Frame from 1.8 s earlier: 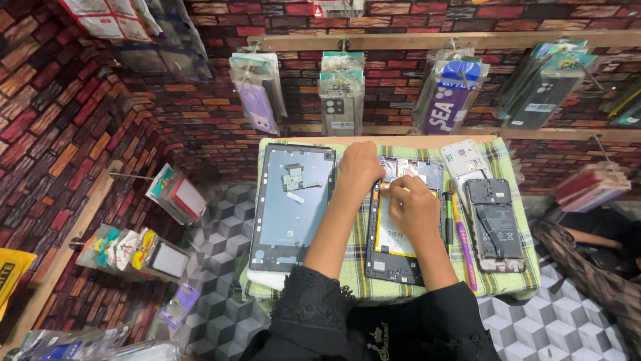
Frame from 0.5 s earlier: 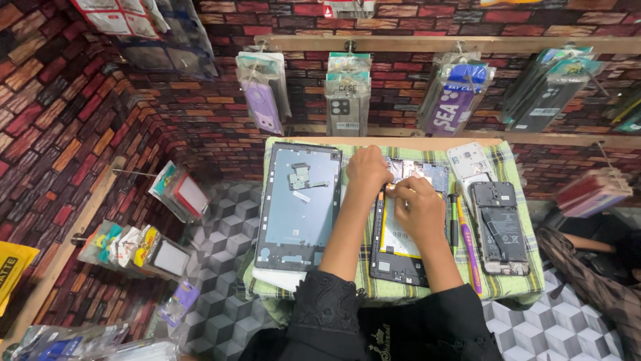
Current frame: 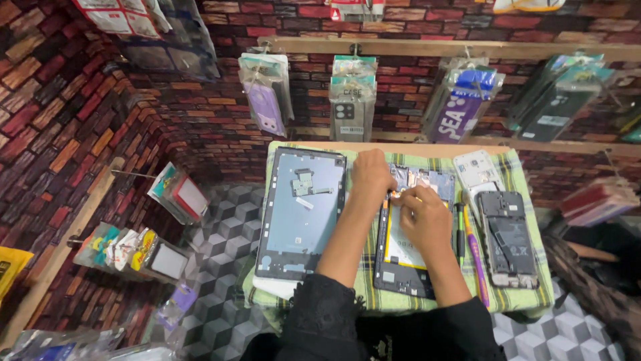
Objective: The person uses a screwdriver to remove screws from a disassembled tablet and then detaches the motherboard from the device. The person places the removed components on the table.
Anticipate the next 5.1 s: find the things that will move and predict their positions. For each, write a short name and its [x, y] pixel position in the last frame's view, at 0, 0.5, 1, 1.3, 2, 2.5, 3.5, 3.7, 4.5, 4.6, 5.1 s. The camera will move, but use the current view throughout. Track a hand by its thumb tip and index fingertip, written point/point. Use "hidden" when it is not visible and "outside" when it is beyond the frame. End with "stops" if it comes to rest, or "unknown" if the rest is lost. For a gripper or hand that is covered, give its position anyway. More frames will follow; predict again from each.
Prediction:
right hand: [405, 203]/[398, 203] [402, 203]/[391, 200] [403, 205]/[395, 205] [403, 204]/[395, 204] [403, 206]/[392, 204] [404, 206]/[393, 205] [404, 207]/[393, 205] [403, 208]/[394, 206] [404, 210]/[391, 201] [409, 205]/[396, 196] [393, 209]/[392, 197]

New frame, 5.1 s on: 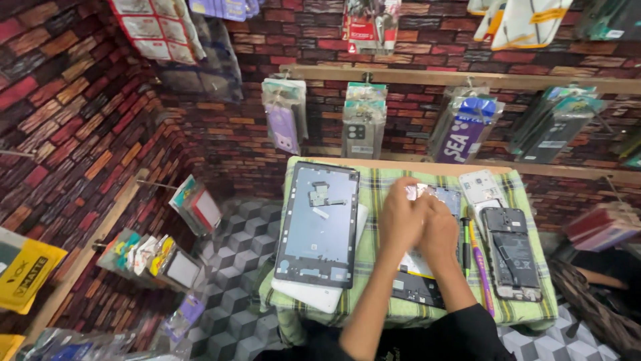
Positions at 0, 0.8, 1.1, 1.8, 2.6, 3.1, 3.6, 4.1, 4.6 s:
left hand: [426, 195]/[413, 182] outside/[449, 344] outside [297, 296]/[295, 278] outside/[313, 326] [336, 326]/[329, 298] [317, 237]/[303, 207] [353, 275]/[351, 247] [378, 302]/[373, 285]
right hand: [412, 217]/[411, 205] [402, 214]/[396, 207] [410, 221]/[397, 209] [437, 305]/[422, 287] [495, 289]/[510, 270] [469, 322]/[473, 305] [433, 336]/[445, 310] [420, 331]/[439, 307] [441, 314]/[449, 298]

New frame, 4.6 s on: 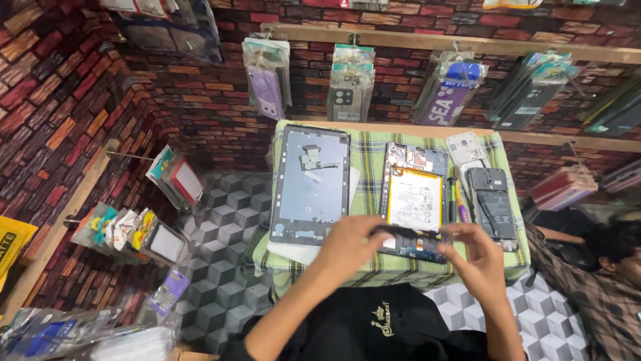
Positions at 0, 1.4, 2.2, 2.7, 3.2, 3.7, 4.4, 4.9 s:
blue tablet motherboard: [418, 158] [418, 158] [418, 158] [418, 158] [418, 158] [418, 158] [409, 151] [401, 160]
black plastic speaker cover: [411, 233] [314, 190] stops
narrow blue circuit board: [421, 247] [421, 247] [420, 246] [428, 253] [419, 242] [319, 194] [302, 196] [302, 196]
left hand: [391, 236]/[384, 223] [314, 207]/[308, 189] [404, 261]/[404, 255] [402, 257]/[403, 254] [395, 252]/[403, 239] [289, 199]/[290, 180] [408, 168]/[405, 156] [398, 175]/[397, 164]
right hand: [442, 247]/[448, 234] [413, 259]/[415, 248] [426, 253]/[426, 243] [427, 263]/[429, 243] [442, 248]/[441, 236] [418, 161]/[421, 146] [412, 163]/[416, 160] [410, 169]/[412, 152]

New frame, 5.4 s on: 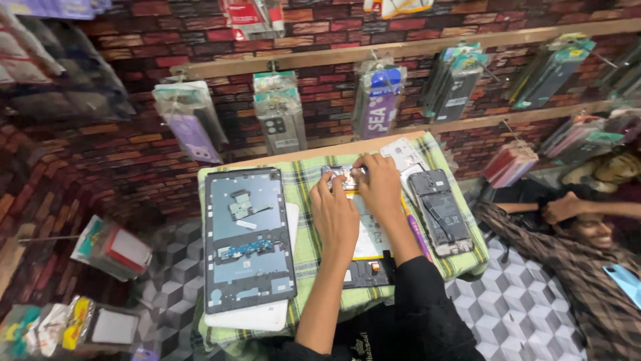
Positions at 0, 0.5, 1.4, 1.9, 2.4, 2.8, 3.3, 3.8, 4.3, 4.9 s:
blue tablet motherboard: [348, 176] [345, 175] [347, 174] [345, 173] [273, 157] [238, 190] [253, 215] stops
purple and yellow toothbrush: [415, 225] [415, 225] [415, 225] [415, 225] [415, 225] [415, 225] [407, 219] [411, 226] [410, 202] [365, 210]
left hand: [346, 199]/[343, 183] [338, 194]/[336, 180] [335, 191]/[328, 172] [326, 185]/[321, 168] [333, 192]/[320, 178] [324, 192]/[320, 173] [322, 190]/[321, 174] [328, 187]/[330, 177] [334, 193]/[339, 187] [330, 191]/[335, 190]
right hand: [355, 172]/[357, 166] [359, 181]/[352, 181] [360, 171]/[357, 163] [362, 163]/[361, 157] [291, 155]/[287, 143] [251, 184]/[244, 166] [414, 228]/[413, 215] [410, 236]/[420, 227] [421, 213]/[420, 198] [380, 228]/[367, 202]

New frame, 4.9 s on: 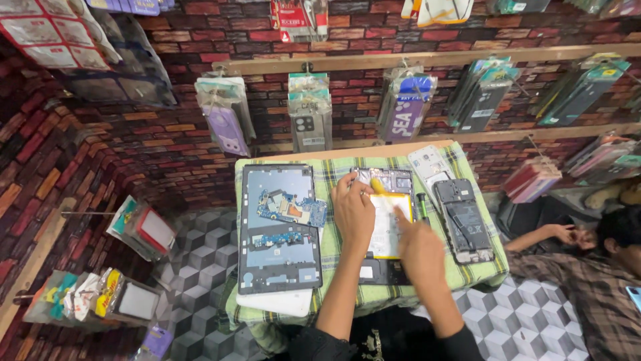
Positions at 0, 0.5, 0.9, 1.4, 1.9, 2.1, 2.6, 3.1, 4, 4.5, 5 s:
blue tablet motherboard: [292, 209] [292, 209] [292, 209] [292, 209] [292, 209] [292, 209] [330, 200] [384, 176] [384, 176] [386, 175] [380, 179]
purple and yellow toothbrush: [398, 214] [425, 236] [438, 302] [448, 245] stops
left hand: [363, 194]/[368, 193] [361, 197]/[368, 192] [362, 197]/[369, 191] [358, 199]/[366, 193] [359, 197]/[365, 190] [365, 196]/[358, 182] [362, 192]/[356, 181] [353, 189]/[351, 174] [364, 194]/[342, 163] [370, 196]/[355, 163] [364, 195]/[353, 167]
right hand: [408, 231]/[397, 207] [434, 254]/[427, 227] [442, 324]/[434, 294] [450, 258]/[446, 236] [396, 236]/[399, 212] [315, 237]/[316, 194] [337, 202]/[339, 190] [411, 171]/[422, 163] [404, 177]/[422, 154] [408, 179]/[416, 160] [393, 180]/[397, 167]

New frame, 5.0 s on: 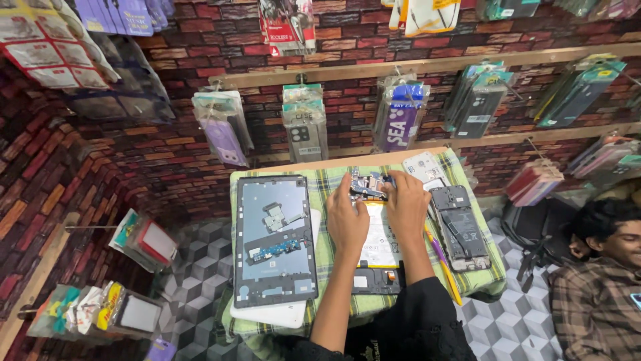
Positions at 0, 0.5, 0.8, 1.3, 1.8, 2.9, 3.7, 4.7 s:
left hand: [358, 202]/[346, 174] [359, 198]/[346, 171] [358, 197]/[346, 175] [356, 199]/[352, 180] [356, 196]/[351, 180] [354, 205]/[353, 186] [341, 201]/[334, 177] [345, 200]/[339, 180]
right hand: [386, 186]/[390, 173] [385, 180]/[399, 172] [384, 181]/[393, 171] [385, 181]/[390, 171] [388, 181]/[391, 173] [399, 191]/[388, 185] [361, 194]/[354, 177] [365, 193]/[353, 175]

